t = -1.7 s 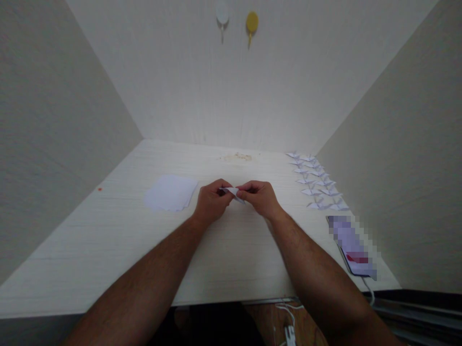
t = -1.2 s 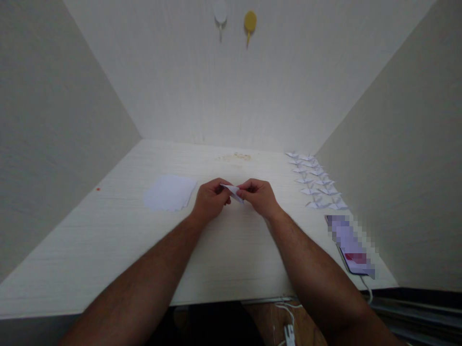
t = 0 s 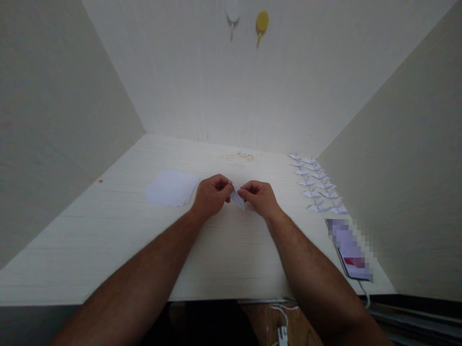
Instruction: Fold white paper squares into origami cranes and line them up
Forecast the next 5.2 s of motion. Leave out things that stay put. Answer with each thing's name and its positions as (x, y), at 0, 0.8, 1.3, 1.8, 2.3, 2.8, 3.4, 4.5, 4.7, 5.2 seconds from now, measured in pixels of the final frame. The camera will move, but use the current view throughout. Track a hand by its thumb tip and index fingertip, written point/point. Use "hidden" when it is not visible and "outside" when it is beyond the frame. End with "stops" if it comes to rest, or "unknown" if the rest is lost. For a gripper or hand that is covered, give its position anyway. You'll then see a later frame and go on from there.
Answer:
partly folded white origami paper: (237, 195) (238, 192) (238, 189) (237, 188) (239, 190) (240, 194) (242, 190) (239, 191) (240, 192) (243, 188)
left hand: (233, 186)/(232, 189) (235, 184)/(234, 193) (239, 185)/(235, 188) (240, 186)/(235, 192) (241, 191)/(234, 197) (240, 196)/(234, 201) (243, 194)/(238, 199) (240, 192)/(237, 195) (241, 193)/(237, 196) (239, 189)/(235, 193)
right hand: (238, 192)/(240, 194) (240, 189)/(243, 192) (239, 187)/(244, 191) (240, 186)/(244, 192) (240, 189)/(245, 191) (240, 191)/(246, 192) (239, 191)/(243, 191) (241, 185)/(243, 189) (242, 184)/(246, 191) (249, 179)/(253, 186)

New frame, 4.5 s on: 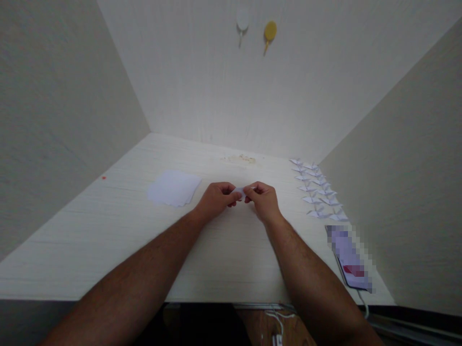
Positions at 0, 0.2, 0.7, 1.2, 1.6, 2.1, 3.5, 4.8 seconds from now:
left hand: (242, 194)/(239, 198) (244, 196)/(238, 199) (241, 191)/(236, 195) (242, 192)/(237, 196) (239, 187)/(237, 194) (240, 195)/(238, 183) (239, 188)/(237, 192) (242, 192)/(243, 187)
right hand: (243, 188)/(245, 192) (245, 187)/(248, 194) (252, 182)/(255, 190) (248, 185)/(248, 194) (250, 185)/(247, 189) (243, 191)/(246, 180) (241, 193)/(240, 188) (238, 195)/(239, 194)

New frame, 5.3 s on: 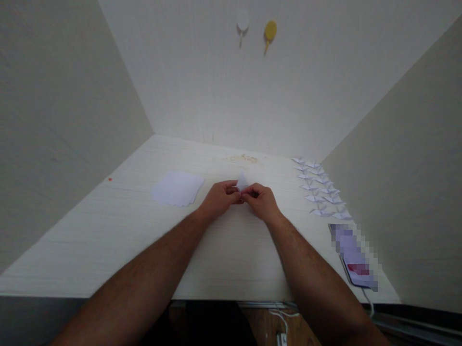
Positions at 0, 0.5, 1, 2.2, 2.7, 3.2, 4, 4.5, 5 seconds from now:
left hand: (247, 195)/(248, 188) (245, 194)/(249, 186) (247, 195)/(246, 181) (244, 195)/(245, 181) (241, 195)/(245, 181) (245, 198)/(247, 183) (239, 203)/(246, 183) (234, 196)/(242, 184) (236, 193)/(241, 192)

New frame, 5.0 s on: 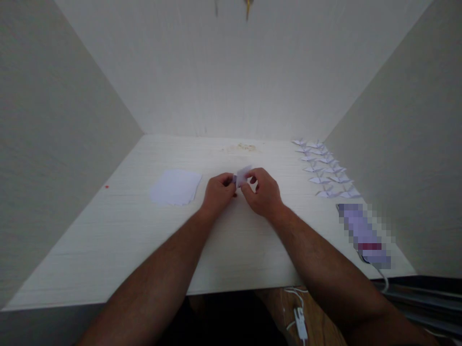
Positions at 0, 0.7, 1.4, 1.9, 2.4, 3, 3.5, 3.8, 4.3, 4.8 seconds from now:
left hand: (236, 185)/(241, 183) (245, 185)/(244, 183) (243, 183)/(242, 183) (241, 186)/(243, 181) (244, 185)/(242, 168) (242, 181)/(241, 167) (241, 183)/(242, 169) (241, 183)/(242, 170) (237, 182)/(241, 169) (239, 181)/(238, 167)

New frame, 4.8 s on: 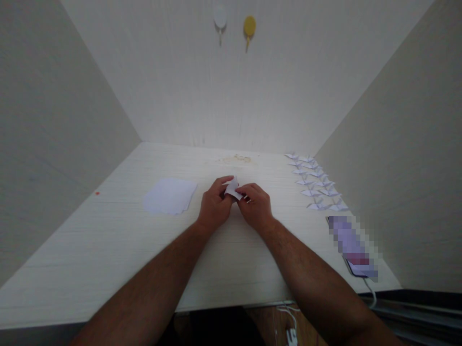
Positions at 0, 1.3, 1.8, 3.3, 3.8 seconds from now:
left hand: (234, 192)/(234, 179) (232, 195)/(232, 190) (234, 190)/(232, 191) (235, 192)/(235, 191) (235, 193)/(235, 187)

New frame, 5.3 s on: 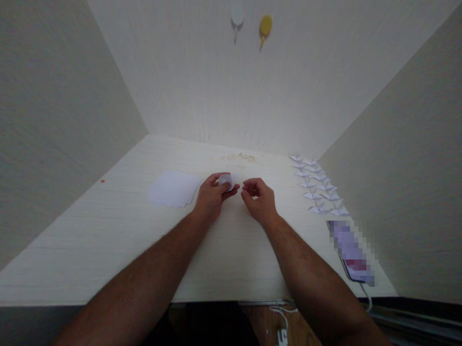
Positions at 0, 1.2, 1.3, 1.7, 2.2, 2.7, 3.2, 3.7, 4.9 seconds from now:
partly folded white origami paper: (227, 182) (235, 188) (235, 188) (233, 188) (234, 188) (234, 187) (235, 190) (234, 194) (233, 196)
left hand: (232, 183)/(229, 176) (235, 190)/(238, 188) (236, 189)/(237, 187) (237, 190)/(233, 183) (238, 189)/(235, 187) stops
right hand: (244, 192)/(245, 184) (242, 192)/(242, 189) (241, 192)/(242, 188) (240, 190)/(243, 189) (238, 192)/(244, 191) (236, 192)/(239, 186) (240, 186)/(237, 188) (240, 190)/(238, 193) (236, 193)/(237, 195)

